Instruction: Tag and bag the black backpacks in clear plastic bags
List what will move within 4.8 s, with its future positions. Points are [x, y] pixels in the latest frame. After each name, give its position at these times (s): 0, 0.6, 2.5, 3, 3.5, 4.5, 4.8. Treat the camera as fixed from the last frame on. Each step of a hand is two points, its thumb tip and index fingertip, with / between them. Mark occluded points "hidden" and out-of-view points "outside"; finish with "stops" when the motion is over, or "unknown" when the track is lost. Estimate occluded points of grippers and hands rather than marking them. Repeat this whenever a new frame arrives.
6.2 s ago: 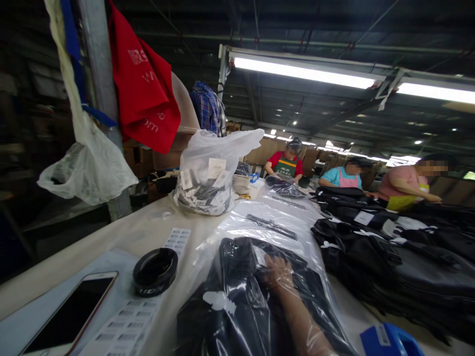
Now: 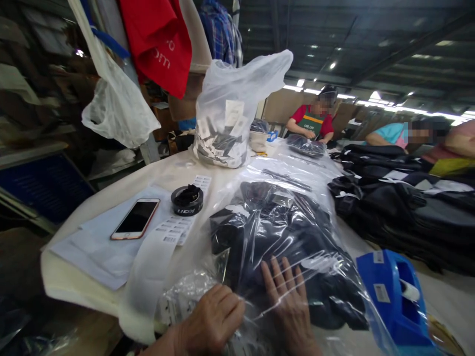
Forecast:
black backpack: [286, 255] [283, 248] [279, 249] [280, 250] [278, 250] [277, 249] [280, 245]
clear plastic packing bag: [281, 272] [284, 268] [279, 270] [278, 270] [276, 271] [274, 265] [276, 260]
left hand: [241, 313]/[245, 308] [258, 244]/[260, 226] [268, 295]/[283, 281] [267, 290]/[282, 278] [266, 285]/[282, 278] [266, 285]/[282, 276] [269, 273]/[285, 266]
right hand: [270, 285]/[262, 265] [303, 326]/[291, 298] outside outside/[292, 348] unknown

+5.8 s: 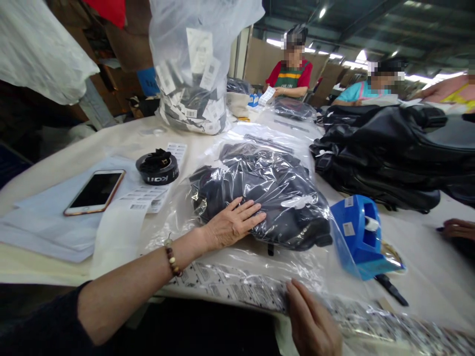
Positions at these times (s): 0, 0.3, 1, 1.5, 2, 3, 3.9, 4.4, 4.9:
clear plastic packing bag: [257, 214] [257, 214] [252, 209] [256, 203] [254, 203] [253, 202] [249, 200] [249, 200] [249, 204]
piece of clear tape: hidden hidden hidden hidden hidden hidden [395, 248] [389, 272] [337, 301]
left hand: [251, 227]/[264, 216] [248, 238]/[264, 220] [272, 249]/[289, 236] [281, 251]/[277, 250] [278, 245]/[276, 252] [276, 235]/[268, 244] [277, 236]/[269, 244] stops
right hand: [302, 302]/[292, 285] [276, 283]/[268, 269] [294, 286]/[279, 273] [293, 254]/[290, 263] [331, 279]/[319, 279] [330, 253]/[335, 258] [409, 256]/[398, 259] [385, 284]/[377, 286] [335, 301]/[333, 308]

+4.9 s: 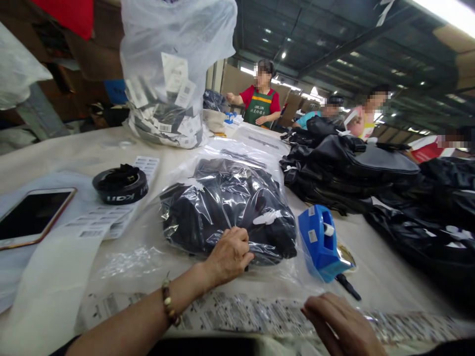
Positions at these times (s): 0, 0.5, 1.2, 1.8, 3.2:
black backpack: [229, 212] [229, 210] [231, 211] [237, 216] [238, 218]
clear plastic packing bag: [224, 220] [225, 218] [227, 219] [233, 222] [238, 220]
piece of clear tape: [303, 309] [262, 256] hidden hidden hidden
left hand: [251, 254]/[243, 260] [252, 256]/[243, 259] [252, 256]/[244, 259] [173, 270]/[183, 264] [166, 230]/[150, 238]
right hand: [301, 309]/[300, 316] [270, 252]/[274, 256] [276, 253]/[273, 248] [254, 275]/[254, 254] [256, 274]/[254, 254]

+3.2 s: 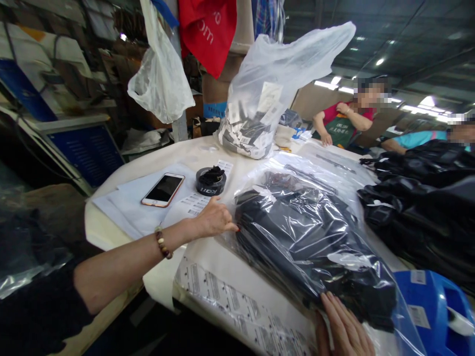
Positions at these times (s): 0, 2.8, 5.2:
black backpack: [310, 245] [298, 236] hidden
clear plastic packing bag: [310, 247] [298, 236] hidden
right hand: [323, 320]/[328, 295] [250, 281]/[251, 295] unknown

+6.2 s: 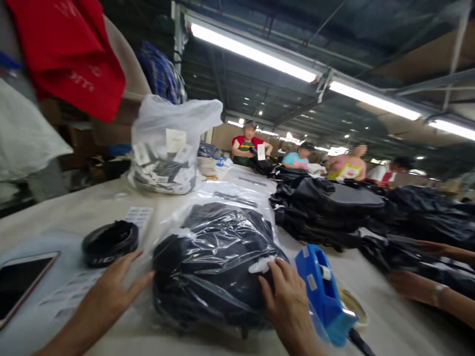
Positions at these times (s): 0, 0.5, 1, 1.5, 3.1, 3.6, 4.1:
black backpack: [219, 265] [224, 267] [224, 269] [228, 270] hidden hidden [215, 293]
clear plastic packing bag: [219, 265] [224, 267] [224, 269] [226, 272] hidden hidden [213, 294]
right hand: [265, 276]/[266, 264] [258, 269]/[266, 251] [262, 268]/[269, 249] [234, 321]/[220, 295] unknown

